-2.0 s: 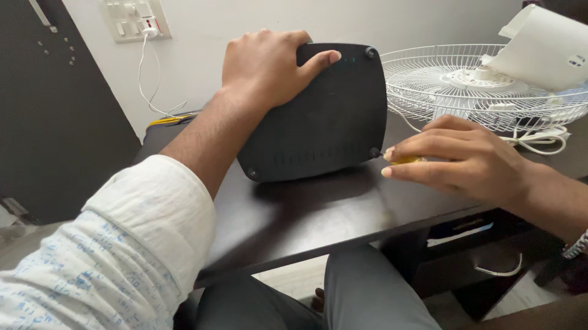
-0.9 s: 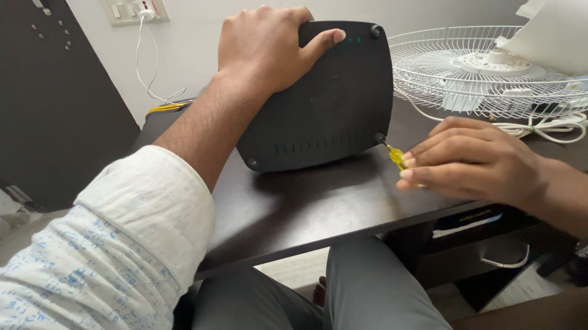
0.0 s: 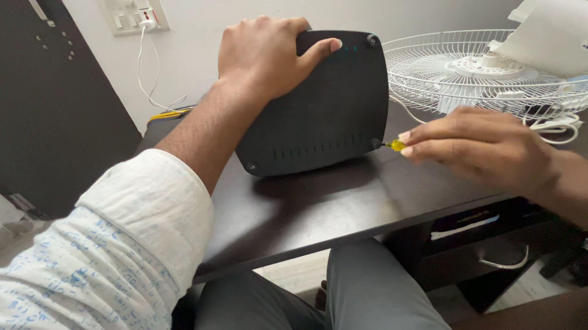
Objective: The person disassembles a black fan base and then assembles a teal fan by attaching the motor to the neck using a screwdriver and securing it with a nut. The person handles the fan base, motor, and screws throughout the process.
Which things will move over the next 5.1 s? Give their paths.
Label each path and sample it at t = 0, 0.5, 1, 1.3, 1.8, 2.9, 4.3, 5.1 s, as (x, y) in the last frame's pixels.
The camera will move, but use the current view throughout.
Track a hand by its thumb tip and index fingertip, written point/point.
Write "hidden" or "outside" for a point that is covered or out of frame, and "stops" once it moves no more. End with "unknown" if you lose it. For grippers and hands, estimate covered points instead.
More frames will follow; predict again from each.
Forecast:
yellow-handled screwdriver: (401, 146) (400, 150) (395, 148) (396, 147) (398, 152) (396, 148) (395, 148) (392, 157)
right hand: (429, 159)/(413, 150) (430, 166)/(408, 158) (410, 172)/(408, 156) (409, 174)/(402, 161) (404, 179)/(406, 155) (416, 164)/(409, 156) (389, 166)/(403, 145) (418, 167)/(387, 166)

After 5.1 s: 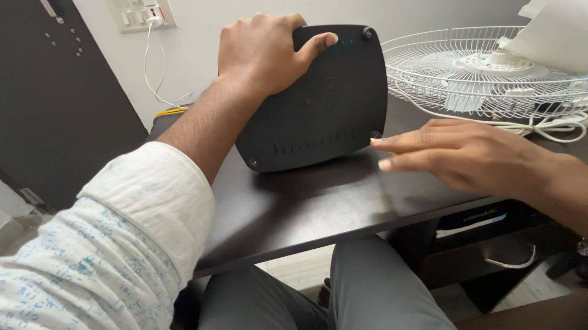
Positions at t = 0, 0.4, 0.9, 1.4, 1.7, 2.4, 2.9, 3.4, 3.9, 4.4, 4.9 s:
teal fan base with black bottom plate: (311, 99) (310, 100) (311, 101) (312, 98) (310, 100) (309, 101) (309, 105) (304, 105) (302, 104) (292, 105) (274, 110)
yellow-handled screwdriver: (395, 153) (401, 160) (402, 138) (403, 140) (411, 140) (410, 137) (408, 135) (395, 132) (399, 135) (456, 107) (492, 128)
bundled white power cord: (547, 127) (547, 127) (547, 127) (547, 127) (547, 127) (547, 127) (547, 127) (547, 127) (547, 127) (479, 138) (473, 167)
left hand: (333, 42)/(299, 32) (332, 43)/(298, 35) (332, 42)/(298, 32) (334, 40)/(299, 31) (335, 40)/(297, 34) (320, 70)/(306, 27) (320, 75)/(302, 29) (315, 76)/(303, 39) (312, 76)/(297, 33) (282, 92)/(292, 39) (241, 94)/(272, 45)
right hand: (422, 163)/(390, 162) (433, 191)/(413, 185) (419, 154)/(413, 139) (419, 161)/(418, 144) (422, 158)/(418, 130) (421, 142)/(428, 148) (413, 138)/(408, 151) (402, 137)/(421, 148) (405, 128)/(400, 139) (454, 116)/(462, 141) (479, 172)/(482, 152)

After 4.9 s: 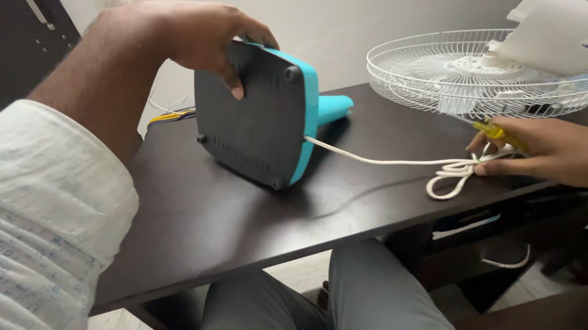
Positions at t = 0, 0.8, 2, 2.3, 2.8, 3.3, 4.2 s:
teal fan base with black bottom plate: (266, 115) hidden (161, 129) (161, 129) (161, 129) (171, 124) (175, 129)
yellow-handled screwdriver: (489, 129) (321, 163) (311, 106) (298, 107) (313, 109) (319, 96) (382, 60)
fan motor with white neck bracket: (218, 129) (218, 129) (271, 118) (268, 118) (289, 116) (341, 136) (398, 131)
bundled white power cord: (470, 169) (284, 184) (277, 211) (267, 232) (106, 282) stops
right hand: (477, 174)/(479, 153) (315, 188)/(314, 164) (309, 149)/(312, 114) (297, 133)/(305, 117) (313, 127)/(324, 118) (328, 121)/(341, 110) (371, 89)/(393, 79)

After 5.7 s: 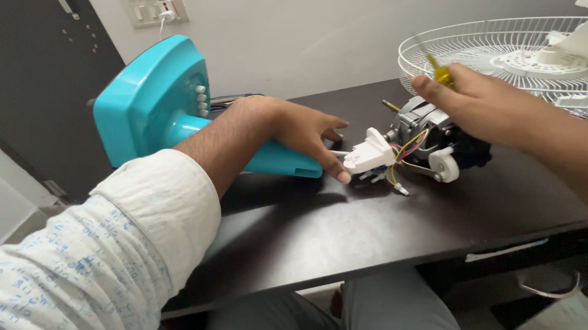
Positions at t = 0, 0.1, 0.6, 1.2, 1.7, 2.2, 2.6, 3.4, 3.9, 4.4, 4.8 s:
yellow-handled screwdriver: (439, 72) (453, 70) (463, 84) (447, 72) (484, 74) (548, 81) (537, 100) (518, 104) (491, 144) (496, 149) (496, 149)
fan motor with white neck bracket: (432, 136) (433, 136) (432, 132) (416, 123) (429, 129) (436, 122) (408, 88) (435, 120) (431, 129) (431, 129) (429, 138)
left hand: (335, 186)/(339, 125) (332, 186)/(340, 122) (297, 199)/(321, 135) (303, 195)/(314, 141) (414, 169)/(389, 74) (440, 164)/(425, 82) (430, 87)/(391, 58) (434, 163)/(436, 78) (405, 120)/(392, 65) (301, 186)/(296, 123) (307, 178)/(304, 128)
right hand: (413, 88)/(437, 92) (416, 99)/(447, 90) (422, 141)/(467, 103) (404, 129)/(438, 94) (437, 117)/(456, 95) (499, 89)/(494, 102) (487, 121)/(499, 130) (483, 124)/(487, 131) (489, 154)/(475, 136) (447, 125)/(468, 86) (395, 154)/(387, 107)

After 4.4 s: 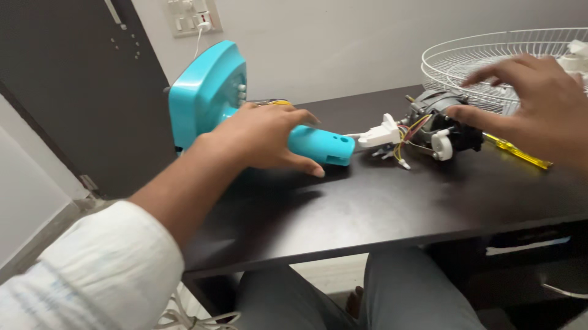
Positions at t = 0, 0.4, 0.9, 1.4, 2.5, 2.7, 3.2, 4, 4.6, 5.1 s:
teal fan base with black bottom plate: (222, 112) (216, 119) (201, 120) (210, 114) (205, 122) (204, 122) stops
fan motor with white neck bracket: (439, 124) (434, 133) (428, 137) (429, 140) (435, 137) (432, 141) stops
left hand: (316, 175)/(312, 119) (321, 170)/(319, 125) (319, 155)/(319, 115) (326, 150)/(334, 99) (317, 148)/(332, 99) (319, 143)/(331, 93) (321, 136)/(331, 86) (325, 139)/(332, 92) (325, 137)/(334, 88) (326, 130)/(331, 79)
right hand: (453, 124)/(473, 89) (403, 151)/(397, 109) (392, 151)/(397, 102) (388, 147)/(398, 98) (380, 132)/(369, 100) (365, 130)/(368, 114) (354, 114)/(361, 106) (355, 115)/(356, 113) (358, 100)/(370, 108) (365, 92)/(359, 102)

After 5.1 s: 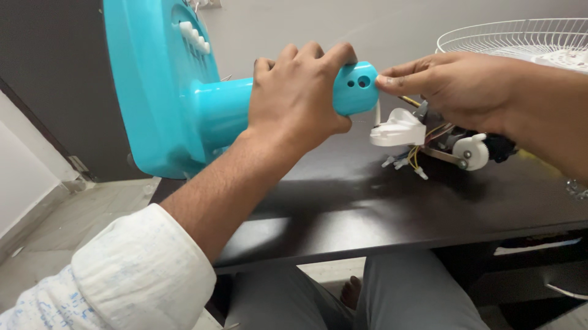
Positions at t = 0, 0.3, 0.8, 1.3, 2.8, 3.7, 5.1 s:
left hand: (338, 122)/(347, 64) (340, 121)/(348, 61) (341, 121)/(350, 60) (341, 120)/(351, 59) (338, 145)/(360, 85) (342, 139)/(365, 77) (341, 135)/(365, 73)
right hand: (385, 80)/(376, 91) (385, 76)/(378, 93) (388, 77)/(376, 96) (387, 77)/(378, 95) (390, 98)/(392, 110) (381, 100)/(387, 117) (386, 88)/(391, 113)

